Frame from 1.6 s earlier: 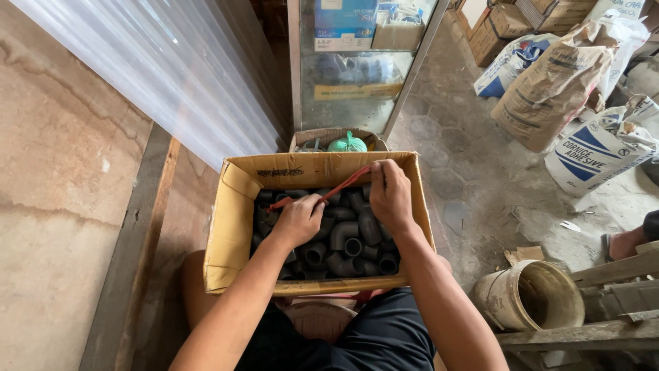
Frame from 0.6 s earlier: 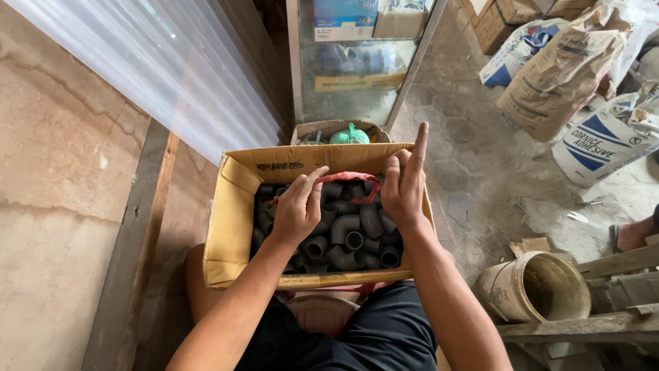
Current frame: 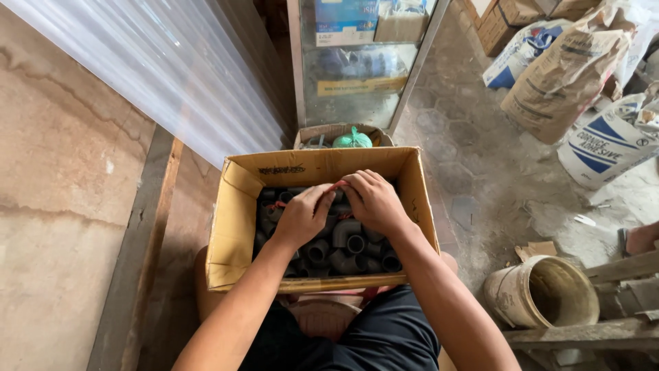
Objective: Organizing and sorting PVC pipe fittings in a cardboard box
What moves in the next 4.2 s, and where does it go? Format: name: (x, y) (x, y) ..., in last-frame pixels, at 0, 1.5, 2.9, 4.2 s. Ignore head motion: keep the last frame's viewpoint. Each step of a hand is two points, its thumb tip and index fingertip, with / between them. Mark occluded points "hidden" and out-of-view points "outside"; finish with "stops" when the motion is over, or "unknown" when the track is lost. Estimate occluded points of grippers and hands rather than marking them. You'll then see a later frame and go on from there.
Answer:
red plastic string: (339, 185) (343, 164) (338, 186) (321, 166)
left hand: (334, 192)/(338, 185) (323, 188)/(323, 186) (331, 199)/(323, 194) (265, 172)/(266, 169)
right hand: (343, 183)/(342, 178) (365, 183)/(385, 133) (348, 176)/(353, 175) (375, 172)/(368, 161)

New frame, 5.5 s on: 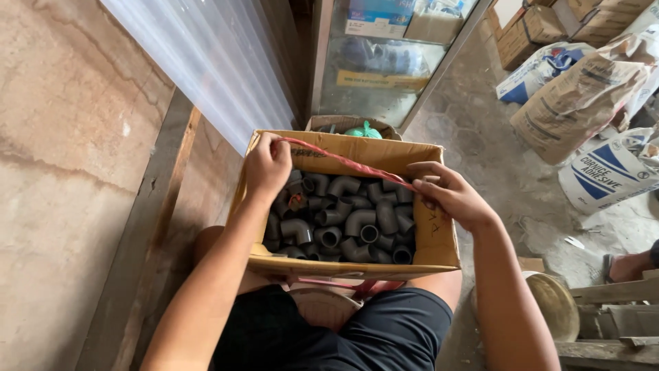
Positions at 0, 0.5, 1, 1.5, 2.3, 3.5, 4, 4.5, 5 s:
red plastic string: (348, 163) (283, 146) (296, 152) (296, 150) (289, 151) (291, 152) (292, 153) (294, 153) (302, 154)
gray PVC elbow fitting: hidden hidden (383, 207) (378, 198) (360, 186) (355, 185) (353, 184) (348, 184) (336, 182)
left hand: (285, 145)/(286, 144) (350, 194)/(356, 159) (340, 189)/(348, 177) (336, 188)/(339, 185) (324, 187)/(333, 180) (339, 186)/(340, 182) (340, 194)/(347, 184) (343, 188)/(345, 189) (337, 171)/(332, 177)
right hand: (419, 182)/(411, 167) (356, 186)/(347, 180) (370, 214)/(377, 197) (375, 217)/(370, 194) (365, 187)/(348, 173) (363, 184)/(361, 165) (358, 182)/(355, 170) (355, 183)/(352, 173) (356, 178)/(357, 170)

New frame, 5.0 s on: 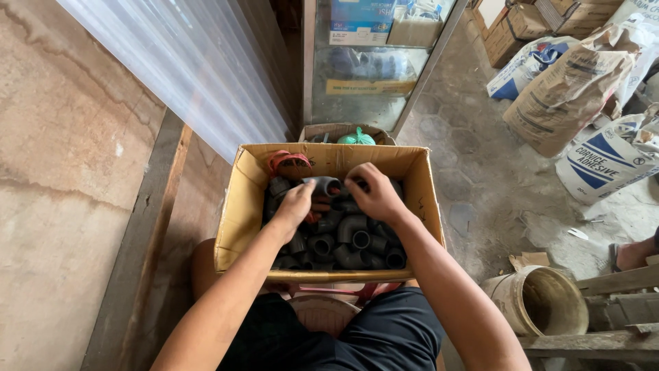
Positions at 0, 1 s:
right hand: (345, 182)/(346, 174) (332, 202)/(332, 192)

